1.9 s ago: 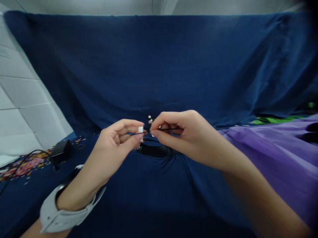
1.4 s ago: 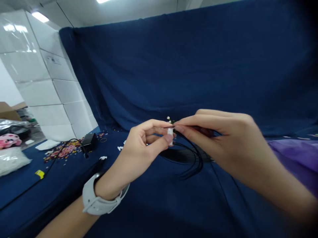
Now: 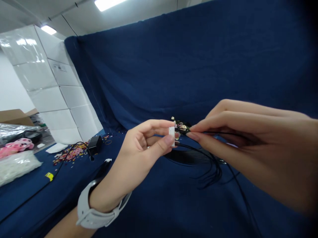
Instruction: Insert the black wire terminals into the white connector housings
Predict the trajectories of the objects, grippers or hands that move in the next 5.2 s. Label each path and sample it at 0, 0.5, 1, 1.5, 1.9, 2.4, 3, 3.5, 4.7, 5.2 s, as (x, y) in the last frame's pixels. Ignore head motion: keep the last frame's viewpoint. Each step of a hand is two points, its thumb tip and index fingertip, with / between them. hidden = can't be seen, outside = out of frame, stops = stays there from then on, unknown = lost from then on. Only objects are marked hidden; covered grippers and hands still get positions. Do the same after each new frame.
white connector housing: (172, 136) (171, 136) (171, 136) (171, 138) (172, 138) (175, 137) (175, 139) (151, 125) (158, 131) (161, 134)
black wire with metal terminals: (231, 136) (234, 139) (234, 142) (233, 141) (235, 142) (231, 147) (221, 148) hidden hidden hidden
left hand: (180, 133)/(178, 124) (179, 134)/(178, 125) (179, 136)/(178, 126) (177, 139)/(180, 127) (181, 139)/(180, 128) (183, 137)/(181, 129) (183, 144)/(184, 131) (157, 123)/(157, 116) (163, 129)/(160, 123) (169, 133)/(167, 128)
right hand: (193, 130)/(196, 137) (196, 131)/(199, 140) (196, 133)/(199, 140) (193, 134)/(199, 143) (199, 135)/(204, 141) (202, 138)/(204, 145) (192, 137)/(196, 145) (175, 138)/(176, 139) unknown

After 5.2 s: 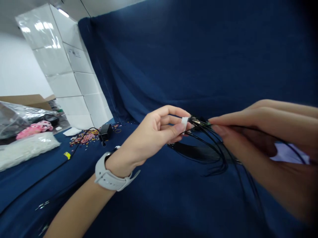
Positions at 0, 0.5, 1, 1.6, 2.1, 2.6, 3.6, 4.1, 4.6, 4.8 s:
white connector housing: (184, 124) (186, 125) (187, 125) (191, 127) (193, 128) (197, 129) (179, 122) (176, 120) (175, 120) (174, 121)
black wire with metal terminals: hidden hidden (252, 152) (262, 157) (262, 158) (263, 162) hidden hidden hidden hidden
black wire with metal terminals: hidden hidden hidden hidden hidden hidden hidden hidden (227, 138) (259, 155)
left hand: (194, 122)/(191, 117) (200, 124)/(193, 119) (197, 124)/(194, 116) (201, 126)/(200, 118) (204, 127)/(202, 118) (209, 128)/(204, 120) (186, 121)/(184, 111) (184, 120)/(183, 113) (180, 119)/(181, 113) (180, 120)/(179, 113)

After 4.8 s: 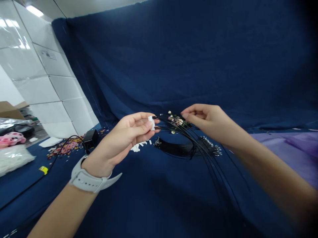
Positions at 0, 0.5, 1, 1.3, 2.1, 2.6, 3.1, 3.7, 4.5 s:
white connector housing: (152, 123) (156, 125) (154, 122) (155, 124) (156, 127) (159, 129) (160, 128) (163, 130) (156, 126)
black wire with metal terminals: (223, 147) (199, 126) (230, 134) (212, 139) (208, 141) (209, 146) (204, 146) (187, 147) (204, 143)
left hand: (156, 121)/(156, 115) (162, 124)/(164, 118) (160, 121)/(159, 115) (163, 123)/(162, 116) (164, 125)/(165, 120) (167, 128)/(166, 121) (171, 126)/(169, 121) (181, 136)/(169, 127) (164, 122)/(161, 120)
right hand: (181, 114)/(179, 116) (174, 123)/(172, 127) (190, 132)/(189, 135) (181, 133)/(182, 139) (183, 134)/(186, 143) (187, 132)/(195, 147) (182, 134)/(193, 151) (173, 137)/(174, 148) (179, 137)/(183, 143)

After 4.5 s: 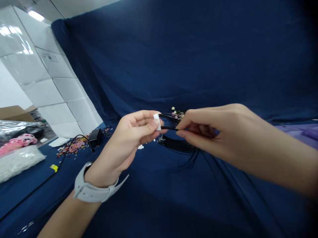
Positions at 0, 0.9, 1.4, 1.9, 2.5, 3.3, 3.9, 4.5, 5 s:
white connector housing: (157, 122) (146, 123) (147, 125) (153, 124) (156, 125) (156, 125) (159, 126) stops
black wire with metal terminals: hidden hidden (204, 123) (222, 125) (214, 132) (209, 132) (205, 141) (203, 142) (189, 143)
left hand: (165, 118)/(162, 116) (153, 122)/(151, 118) (153, 122)/(150, 119) (160, 122)/(156, 118) (164, 123)/(162, 118) (164, 122)/(162, 117) (168, 124)/(164, 118) (172, 124)/(165, 118) (168, 124)/(164, 120)
right hand: (182, 132)/(186, 139) (175, 141)/(177, 140) (200, 110)/(200, 109) (177, 139)/(179, 119) (177, 130)/(179, 134) (175, 130)/(175, 135) (187, 139)/(186, 146) (178, 137)/(179, 143) (173, 138)/(174, 143)

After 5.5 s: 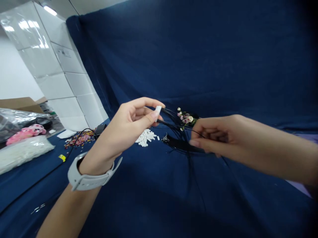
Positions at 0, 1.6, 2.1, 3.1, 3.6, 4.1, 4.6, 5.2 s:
white connector housing: hidden hidden hidden (155, 146) (171, 124) (188, 115) (186, 114) (196, 111)
black wire with metal terminals: hidden hidden hidden hidden (190, 151) (224, 138) (234, 136) (248, 134)
left hand: (163, 113)/(168, 107) (118, 134)/(119, 129) (133, 159)/(133, 153) (156, 148)/(156, 145) (175, 127)/(172, 125) (193, 115)/(193, 112) (192, 117)/(192, 111) (208, 118)/(199, 113)
right hand: (189, 141)/(200, 145) (51, 236)/(70, 229) (173, 143)/(173, 139) (168, 149)/(170, 147) (165, 150)/(167, 150) (199, 108)/(197, 116) unknown

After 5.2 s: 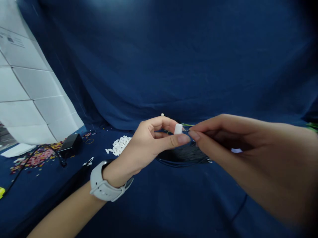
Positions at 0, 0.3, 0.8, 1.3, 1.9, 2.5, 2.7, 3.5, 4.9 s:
white connector housing: (178, 130) (181, 130) (179, 138) (180, 136) (179, 137) (178, 138) (176, 139) (159, 126) (172, 135)
black wire with metal terminals: (243, 172) (249, 154) (251, 157) (238, 147) (234, 148) (225, 150) (220, 150) (200, 161) (228, 193)
left hand: (192, 140)/(182, 132) (193, 133)/(186, 136) (192, 146)/(186, 135) (194, 154)/(185, 135) (194, 155)/(187, 137) (190, 151)/(191, 138) (187, 148)/(188, 138) (169, 127)/(168, 122) (182, 140)/(180, 130)
right hand: (193, 133)/(192, 138) (196, 134)/(193, 137) (193, 139)/(198, 149) (195, 136)/(198, 145) (194, 135)/(197, 148) (192, 137)/(188, 148) (187, 138)/(182, 148) (164, 152)/(165, 151) (180, 134)/(180, 139)

